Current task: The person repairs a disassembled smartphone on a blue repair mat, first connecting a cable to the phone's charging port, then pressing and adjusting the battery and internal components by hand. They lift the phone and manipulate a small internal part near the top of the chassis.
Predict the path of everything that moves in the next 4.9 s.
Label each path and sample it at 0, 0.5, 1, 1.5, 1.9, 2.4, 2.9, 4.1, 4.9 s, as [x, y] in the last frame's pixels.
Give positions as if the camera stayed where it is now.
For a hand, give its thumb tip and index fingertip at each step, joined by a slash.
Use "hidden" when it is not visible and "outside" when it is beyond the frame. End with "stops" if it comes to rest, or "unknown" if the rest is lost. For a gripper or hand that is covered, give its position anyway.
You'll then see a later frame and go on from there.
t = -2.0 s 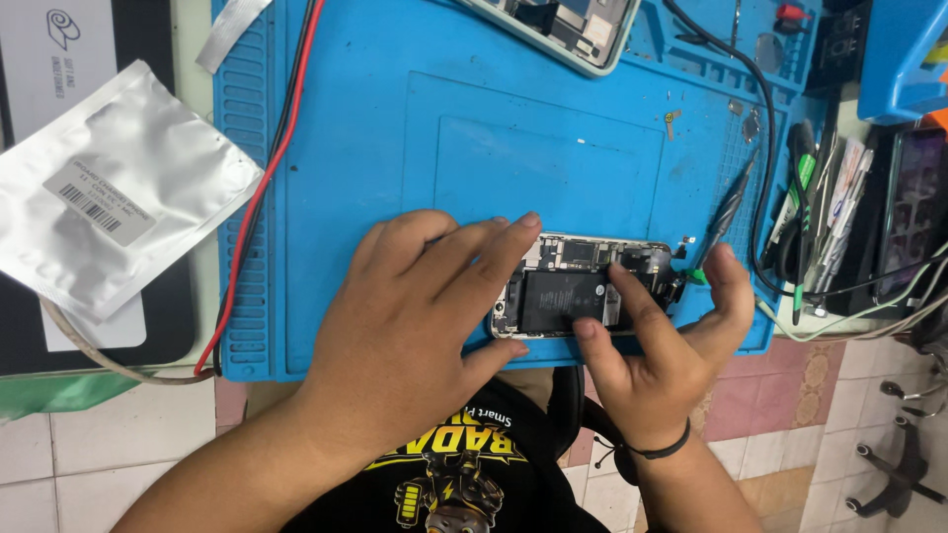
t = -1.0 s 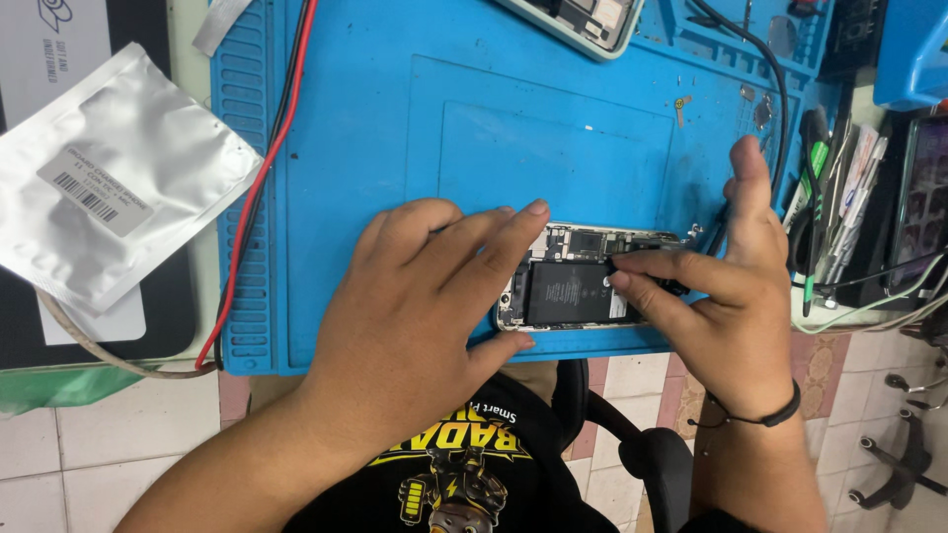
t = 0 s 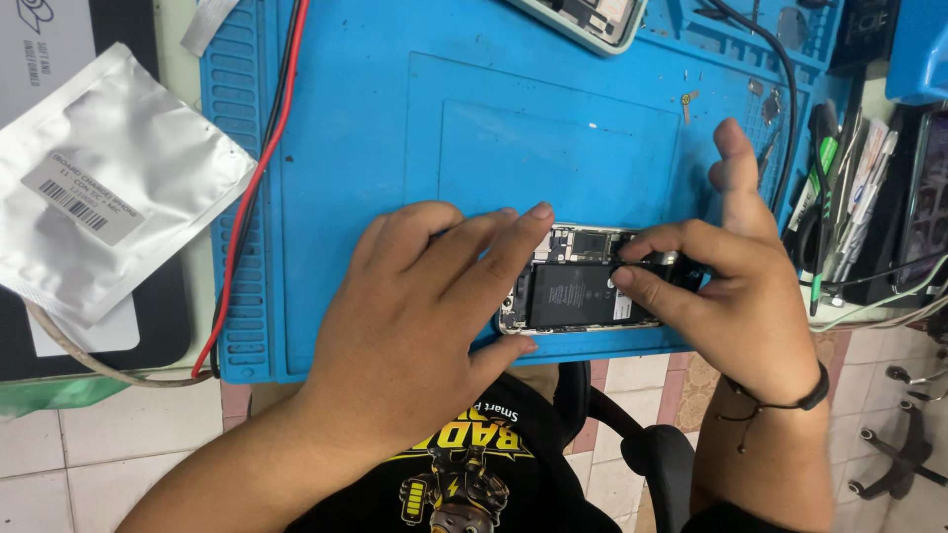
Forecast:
left hand: [527, 359]/[544, 213] [526, 356]/[544, 214] [526, 356]/[544, 213] [526, 356]/[543, 212] [525, 356]/[542, 215] [523, 356]/[541, 216] [525, 357]/[540, 217] [514, 358]/[530, 223] [508, 358]/[515, 218]
right hand: [620, 284]/[637, 255] [621, 283]/[637, 256] [618, 280]/[632, 253] [633, 294]/[660, 262] [614, 308]/[637, 261] [611, 306]/[642, 269] [618, 303]/[636, 271] [610, 330]/[639, 308] [608, 347]/[624, 330]

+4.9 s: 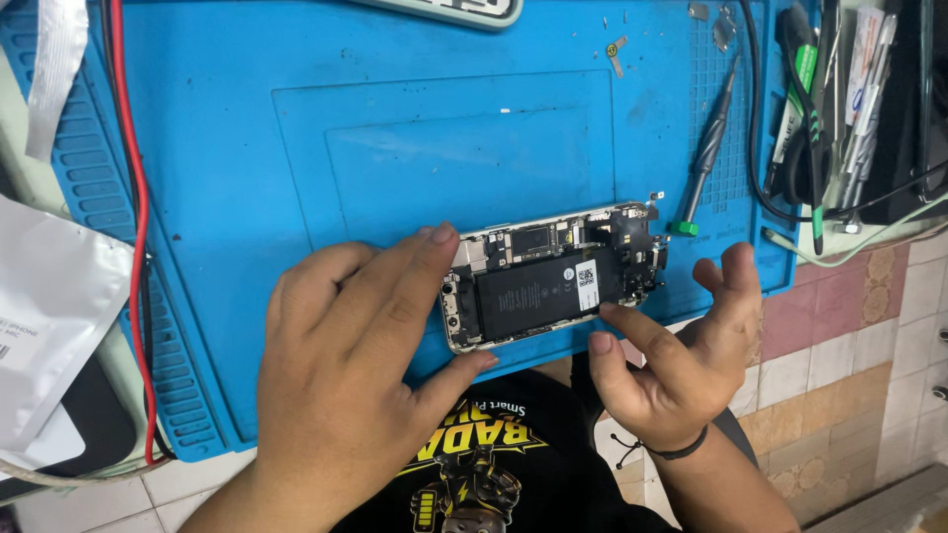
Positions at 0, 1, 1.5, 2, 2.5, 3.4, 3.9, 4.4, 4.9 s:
right hand: [600, 328]/[613, 307] [568, 287]/[591, 247] [557, 300]/[587, 248] [547, 311]/[583, 246] [547, 310]/[578, 247] [540, 304]/[574, 244] [531, 298]/[571, 239] [522, 294]/[569, 234] [521, 308]/[566, 255]

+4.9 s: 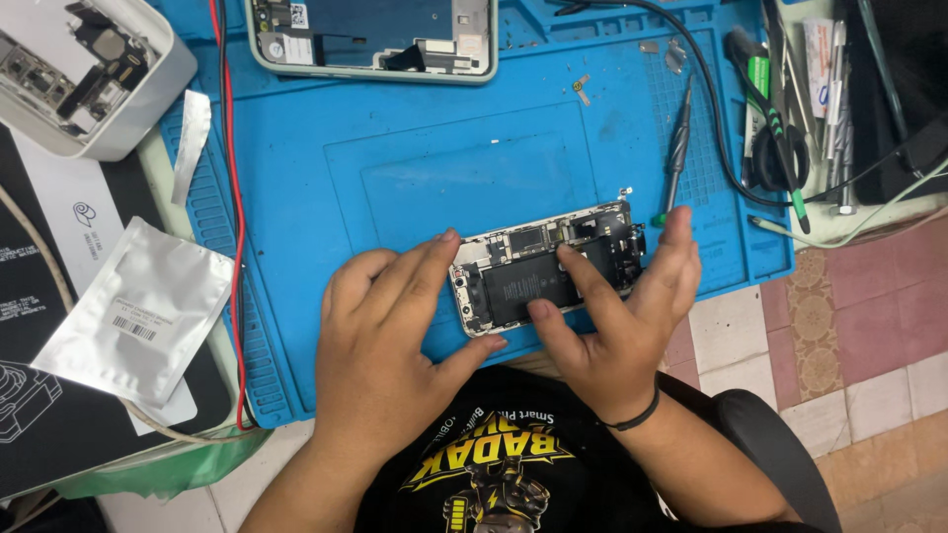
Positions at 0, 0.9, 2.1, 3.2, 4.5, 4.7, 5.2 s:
black charging port flex cable: [616, 240] [614, 239] [615, 227] [603, 244] [625, 245] [629, 251] [629, 255]
right hand: [534, 300]/[569, 250] [528, 304]/[572, 254] [579, 264]/[584, 233] [584, 250]/[582, 224] [640, 230]/[597, 220] [641, 228]/[596, 220] [649, 230]/[596, 221]

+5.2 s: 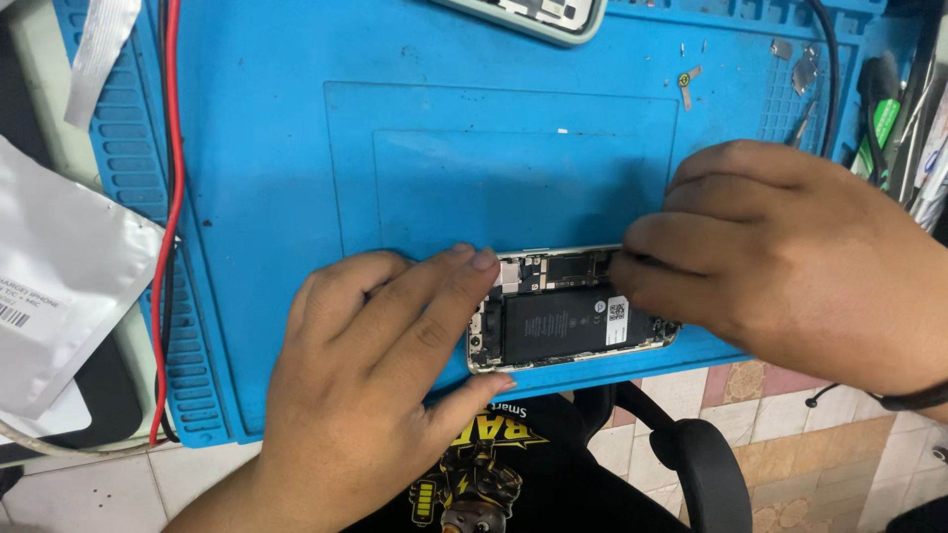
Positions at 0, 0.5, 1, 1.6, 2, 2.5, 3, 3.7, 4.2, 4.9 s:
opened smartphone with exposed battery: [572, 308] [570, 307] [568, 308] [571, 317] [581, 331] stops
black charging port flex cable: [661, 320] [659, 319] [657, 320] [733, 316] [739, 456] [681, 515] outside outside [655, 503] [661, 450]
left hand: [500, 389]/[484, 263] [497, 388]/[484, 262] [496, 391]/[482, 265] [488, 394]/[477, 265] [569, 519]/[552, 442] outside outside outside [622, 522]/[610, 515] outside
right hand: [691, 297]/[632, 268] [660, 290]/[607, 279] [641, 294]/[628, 267] [727, 315]/[743, 276] [746, 465]/[841, 453] outside outside outside [630, 497]/[772, 465] [680, 438]/[718, 437]

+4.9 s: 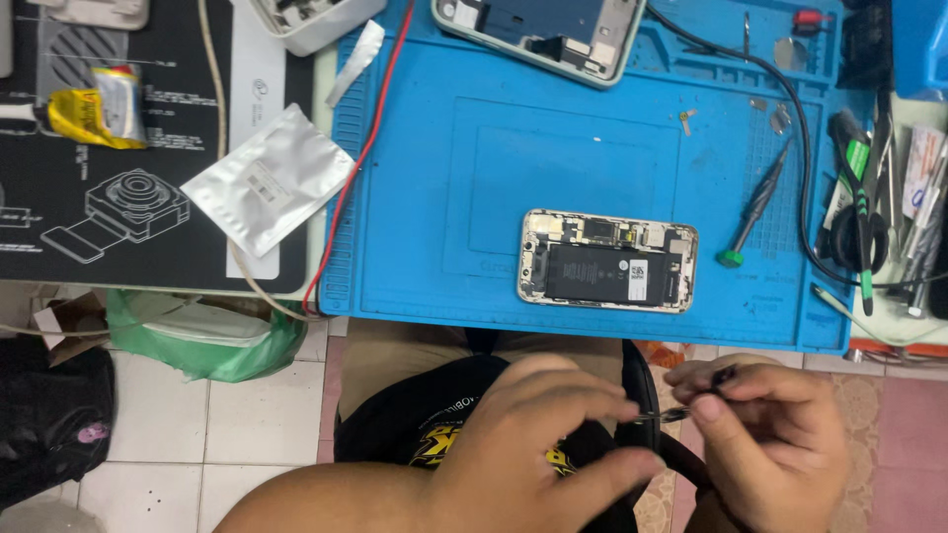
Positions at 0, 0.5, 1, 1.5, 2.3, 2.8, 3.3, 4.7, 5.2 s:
opened smartphone with exposed battery: [607, 261] [607, 261] [607, 261] [599, 252] [591, 252] [593, 256] [593, 251] [627, 256] [617, 257]
black charging port flex cable: [681, 409] [720, 283] [692, 250] [677, 251] [674, 244] [672, 277] [667, 250] [738, 258] [685, 271]
left hand: [651, 498]/[639, 432] outside [580, 350]/[589, 242] [557, 311]/[539, 183] [556, 317]/[553, 188] [557, 314]/[558, 198] [551, 311]/[551, 201] [675, 352]/[642, 227] [681, 344]/[661, 235]
right hand: [700, 398]/[734, 393] [693, 288]/[717, 257] [670, 257]/[672, 223] [670, 251]/[662, 227] [686, 252]/[676, 229] [664, 252]/[645, 227] [679, 259]/[660, 233] [749, 232]/[746, 215] [678, 244]/[656, 230]

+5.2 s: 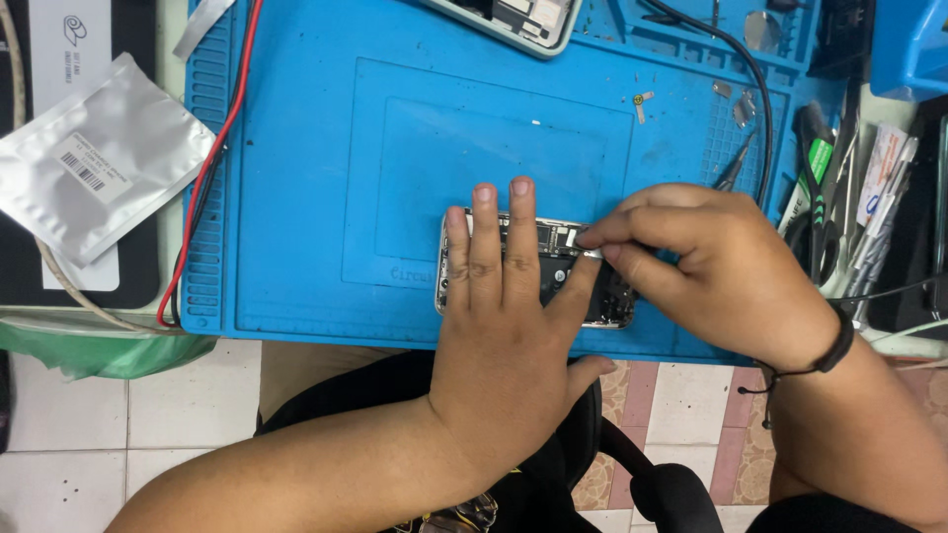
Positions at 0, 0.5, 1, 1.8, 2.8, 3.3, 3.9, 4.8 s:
opened smartphone with exposed battery: [545, 268] [531, 263] [526, 263] stops
black charging port flex cable: [618, 287] [605, 285] [618, 248] [621, 247] [614, 259] [610, 265] [619, 261] [621, 262]
left hand: [609, 366]/[592, 247] [566, 370]/[541, 247] [488, 306]/[436, 204] [494, 339]/[447, 206] [492, 330]/[448, 205] [490, 328]/[443, 203] [491, 330]/[440, 203] [482, 336]/[436, 210]
right hand: [612, 256]/[589, 239] [614, 284]/[591, 249] [627, 284]/[584, 245] [624, 282]/[586, 244] [535, 329]/[583, 246] [507, 332]/[583, 251] [514, 326]/[583, 247] [533, 306]/[579, 247]

